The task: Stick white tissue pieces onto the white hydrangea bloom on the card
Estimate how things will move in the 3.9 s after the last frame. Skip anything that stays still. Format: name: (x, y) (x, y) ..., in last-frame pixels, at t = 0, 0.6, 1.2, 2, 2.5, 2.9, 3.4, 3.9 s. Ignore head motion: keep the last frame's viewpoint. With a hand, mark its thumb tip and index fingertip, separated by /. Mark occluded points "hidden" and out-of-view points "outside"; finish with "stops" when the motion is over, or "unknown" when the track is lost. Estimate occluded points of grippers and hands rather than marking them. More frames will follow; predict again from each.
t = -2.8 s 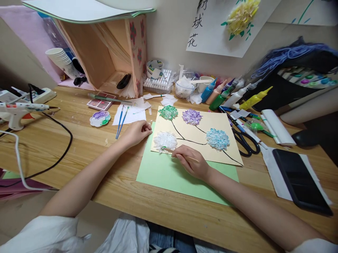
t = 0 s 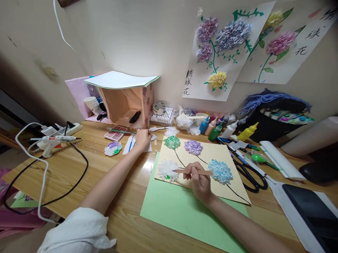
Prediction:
pointed wooden craft stick: (193, 171) (193, 172) (194, 171) (194, 173) (193, 173) (193, 173) (198, 176) (185, 188)
small white tissue piece: hidden (156, 130) (153, 157) (151, 155) (149, 152) (150, 152) (166, 173) (170, 180)
left hand: (151, 134)/(151, 136) (154, 130)/(153, 131) (152, 155)/(155, 153) (149, 149)/(147, 150) (148, 149)/(147, 150) (147, 150)/(147, 151) (163, 169)/(162, 170) (168, 175)/(167, 174)
right hand: (192, 168)/(185, 174) (192, 168)/(186, 175) (193, 167)/(187, 172) (192, 168)/(186, 174) (191, 169)/(185, 175) (190, 169)/(185, 175) (196, 173)/(191, 177) (180, 185)/(179, 192)

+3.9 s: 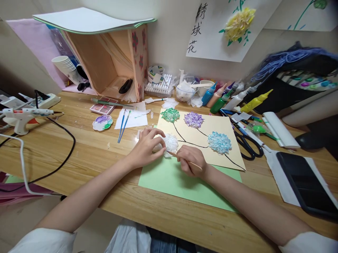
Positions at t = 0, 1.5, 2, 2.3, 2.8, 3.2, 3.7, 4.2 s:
pointed wooden craft stick: (185, 160) (184, 154) (181, 148) (181, 142) (190, 146) (190, 148) (190, 145) (196, 154)
small white tissue piece: hidden hidden hidden hidden hidden hidden (154, 101) (167, 156)
left hand: (165, 148)/(164, 148) (155, 137)/(157, 134) (154, 137)/(157, 135) (154, 137)/(157, 134) (148, 118)/(149, 119) (147, 101)/(149, 103) (152, 101)/(153, 104) (163, 153)/(165, 156)
right hand: (179, 158)/(177, 164) (181, 150)/(177, 156) (178, 145)/(175, 151) (179, 138)/(176, 148) (189, 143)/(182, 149) (189, 144)/(182, 152) (189, 141)/(182, 146) (194, 151)/(188, 155)

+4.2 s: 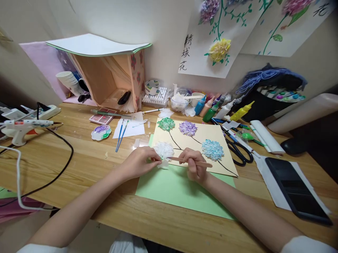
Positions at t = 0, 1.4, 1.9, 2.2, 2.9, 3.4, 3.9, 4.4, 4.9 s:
pointed wooden craft stick: (190, 162) (176, 163) (173, 152) (176, 157) (174, 151) (175, 157) (173, 154) (186, 153) (185, 154)
left hand: (160, 161)/(162, 164) (151, 148)/(149, 148) (153, 149)/(151, 147) (152, 149)/(150, 147) (152, 149)/(151, 148) (152, 149)/(150, 148) (152, 149)/(150, 147) (148, 127)/(146, 129) (158, 115)/(157, 116)
right hand: (188, 159)/(183, 162) (172, 161)/(167, 165) (170, 150)/(168, 156) (173, 153)/(170, 159) (172, 148)/(169, 155) (172, 154)/(169, 160) (171, 151)/(168, 157) (186, 149)/(180, 155) (184, 150)/(179, 157)

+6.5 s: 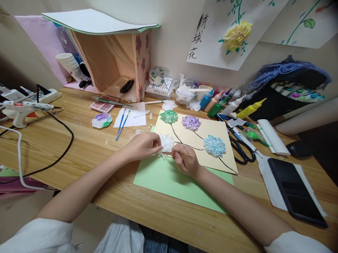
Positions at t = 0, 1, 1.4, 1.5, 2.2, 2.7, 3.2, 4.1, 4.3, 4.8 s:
pointed wooden craft stick: (177, 155) (176, 146) (181, 150) (183, 151) (184, 151) (183, 151) (191, 149) (181, 158) (181, 156) (179, 151)
small white tissue piece: hidden hidden hidden hidden hidden (162, 99) (169, 126) (168, 152) (167, 152) hidden
left hand: (160, 145)/(158, 147) (153, 135)/(153, 136) (152, 136)/(152, 137) (152, 134)/(152, 135) (163, 106)/(163, 107) (160, 97)/(159, 99) (167, 123)/(164, 121) (164, 148)/(165, 146) (157, 136)/(158, 135) (155, 136)/(155, 134)
right hand: (176, 153)/(171, 157) (174, 143)/(171, 148) (181, 146)/(175, 152) (182, 147)/(176, 153) (182, 147)/(177, 154) (182, 146)/(177, 153) (189, 145)/(184, 150) (177, 156)/(172, 160) (177, 154)/(172, 158) (176, 151)/(170, 154)

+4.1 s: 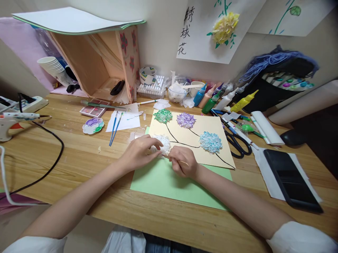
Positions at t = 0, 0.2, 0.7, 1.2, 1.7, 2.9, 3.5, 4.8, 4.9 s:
pointed wooden craft stick: (176, 160) (176, 157) (174, 153) (174, 153) (172, 151) (176, 153) (179, 149) (181, 151) (185, 149)
left hand: (159, 150)/(160, 148) (151, 138)/(152, 137) (149, 138)/(150, 136) (150, 138)/(150, 136) (149, 138)/(149, 137) (150, 138)/(149, 137) (152, 109)/(153, 111) (161, 94)/(161, 95) (161, 94)/(160, 96)
right hand: (173, 157)/(167, 162) (173, 155)/(167, 160) (171, 153)/(165, 156) (172, 150)/(168, 156) (168, 148)/(164, 154) (174, 149)/(170, 155) (177, 145)/(172, 153) (181, 146)/(176, 154) (184, 144)/(178, 151)

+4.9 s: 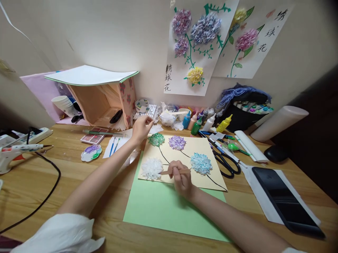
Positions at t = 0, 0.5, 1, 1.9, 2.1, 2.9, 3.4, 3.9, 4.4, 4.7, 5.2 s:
pointed wooden craft stick: (175, 172) (180, 185) (168, 185) (168, 182) (167, 181) (167, 173) (169, 177) (168, 175) (168, 173) (170, 175) (168, 170)
small white tissue piece: (156, 121) (160, 187) (157, 185) (155, 183) (154, 180) hidden hidden hidden hidden hidden hidden
left hand: (153, 122)/(153, 123) (155, 184)/(154, 187) (153, 181)/(151, 184) (148, 166)/(148, 165) (144, 161)/(145, 161) (143, 161)/(144, 160) (142, 160)/(144, 160) (145, 160)/(148, 159) stops
right hand: (174, 167)/(169, 175) (177, 183)/(174, 189) (165, 183)/(161, 190) (164, 180)/(161, 186) (164, 179)/(162, 184) (165, 170)/(161, 175) (167, 172)/(164, 179) (166, 172)/(162, 178) (167, 170)/(164, 177) (168, 172)/(165, 179) (166, 167)/(163, 175)

